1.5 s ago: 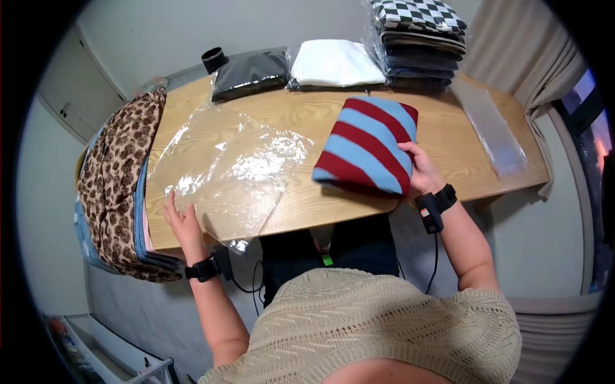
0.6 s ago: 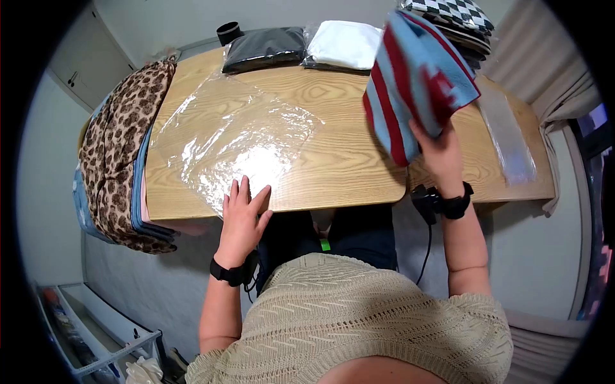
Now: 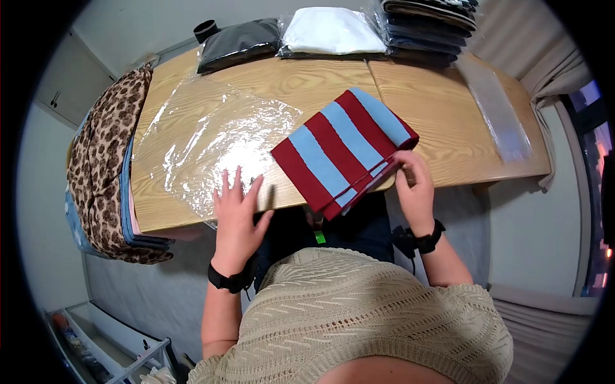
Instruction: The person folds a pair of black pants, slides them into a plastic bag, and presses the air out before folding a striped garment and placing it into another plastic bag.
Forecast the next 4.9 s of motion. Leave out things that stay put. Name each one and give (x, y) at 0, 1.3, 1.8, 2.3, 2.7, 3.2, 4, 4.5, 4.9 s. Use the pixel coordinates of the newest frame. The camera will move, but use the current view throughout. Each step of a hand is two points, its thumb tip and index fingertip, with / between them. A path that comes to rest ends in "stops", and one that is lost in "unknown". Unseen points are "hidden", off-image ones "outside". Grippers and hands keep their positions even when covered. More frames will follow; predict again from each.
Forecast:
red and blue striped garment: (344, 152) (348, 149) (352, 150) (344, 162) (350, 160) (289, 203) (256, 164) (233, 161) (216, 158)
clear plastic bag: (217, 149) (217, 149) (217, 149) (217, 149) (217, 149) (209, 141) (196, 149) (194, 147) (191, 150)
left hand: (266, 210)/(261, 175) (323, 205)/(344, 179) (333, 204)/(348, 182) (326, 233)/(348, 212) (256, 211)/(246, 184) (219, 198)/(210, 167) (215, 215)/(214, 180) (291, 203)/(266, 181) (282, 212)/(254, 191)
right hand: (394, 172)/(397, 154) (403, 120)/(406, 126) (422, 158)/(410, 168) (392, 142)/(366, 136) (403, 142)/(367, 137) (328, 151)/(298, 162) (274, 140)/(262, 140) (256, 139)/(243, 139) (236, 141)/(224, 142)

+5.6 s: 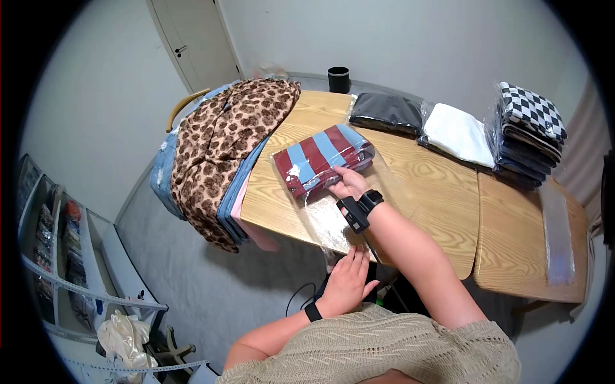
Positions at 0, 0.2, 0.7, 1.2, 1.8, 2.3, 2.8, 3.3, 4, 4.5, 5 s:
red and blue striped garment: (322, 159) (323, 157) (371, 167) (366, 164) (371, 164) (371, 166) (372, 167) (382, 190) (424, 257) (442, 193) (415, 229)
clear plastic bag: (333, 187) (335, 186) (370, 201) (367, 199) (374, 204) (376, 203) (375, 207) (381, 212) (415, 221) (434, 179) (412, 226)
left hand: (376, 280)/(366, 252) (374, 281)/(366, 254) (343, 262)/(324, 244) (339, 279)/(328, 283) (310, 227)/(310, 239) (315, 217)/(336, 198) (322, 223)/(340, 211) (324, 231)/(332, 227) (325, 149)/(333, 172) (360, 155)/(369, 175) (354, 224)/(359, 239)
right hand: (333, 161)/(327, 158) (336, 158)/(330, 154) (381, 176)/(378, 173) (372, 175)/(369, 173) (409, 160)/(399, 150) (440, 199)/(419, 183) (433, 204)/(413, 192) (441, 227)/(430, 221) (529, 180)/(505, 195) (520, 193)/(498, 203) (475, 245)/(460, 259)

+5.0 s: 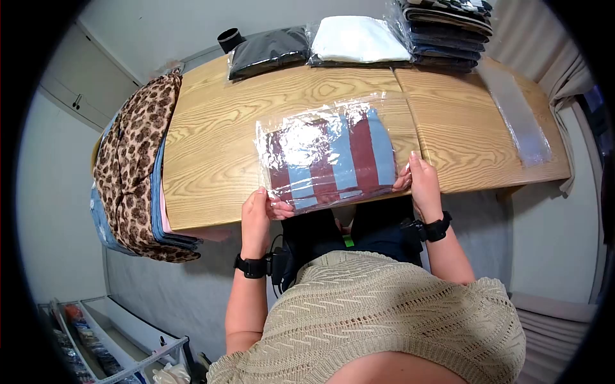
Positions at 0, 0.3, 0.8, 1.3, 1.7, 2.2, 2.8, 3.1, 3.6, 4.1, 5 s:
red and blue striped garment: (330, 159) (330, 160) (329, 160) (323, 149) (319, 153) (321, 152) (320, 153) (319, 154) (321, 157) (317, 159) (308, 121)
clear plastic bag: (330, 156) (330, 157) (329, 157) (322, 146) (321, 152) (323, 151) (320, 152) (319, 154) (321, 157) (317, 156) (306, 120)
left hand: (260, 185)/(274, 197) (262, 184)/(275, 196) (262, 185)/(275, 197) (321, 184)/(324, 153) (322, 186)/(321, 153) (319, 187)/(318, 155) (313, 188)/(312, 161) (306, 191)/(304, 163) (285, 212)/(293, 184) (250, 170)/(235, 130) (256, 152)/(254, 143)
right hand: (414, 150)/(403, 171) (408, 149)/(404, 169) (343, 173)/(343, 151) (334, 169)/(331, 139) (331, 171)/(326, 143) (332, 169)/(328, 138) (349, 167)/(347, 141) (359, 163)/(355, 132) (374, 188)/(370, 164) (385, 173)/(384, 112) (370, 124)/(363, 110)

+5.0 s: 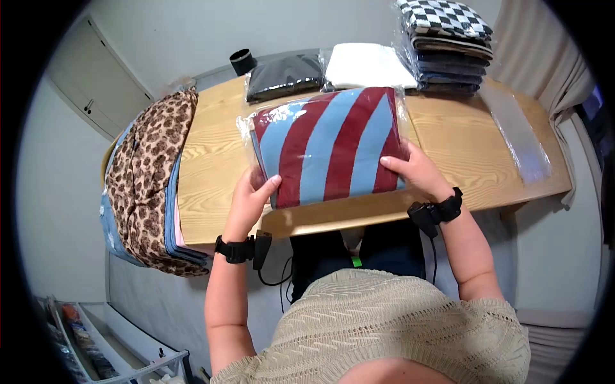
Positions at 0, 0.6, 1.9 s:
red and blue striped garment: (327, 147) (332, 168) (292, 119)
clear plastic bag: (325, 146) (332, 168) (290, 122)
left hand: (277, 174)/(274, 165) (294, 202)/(285, 186) (246, 203)/(244, 202)
right hand: (383, 151)/(376, 138) (386, 176)/(383, 170) (312, 94)/(303, 99)

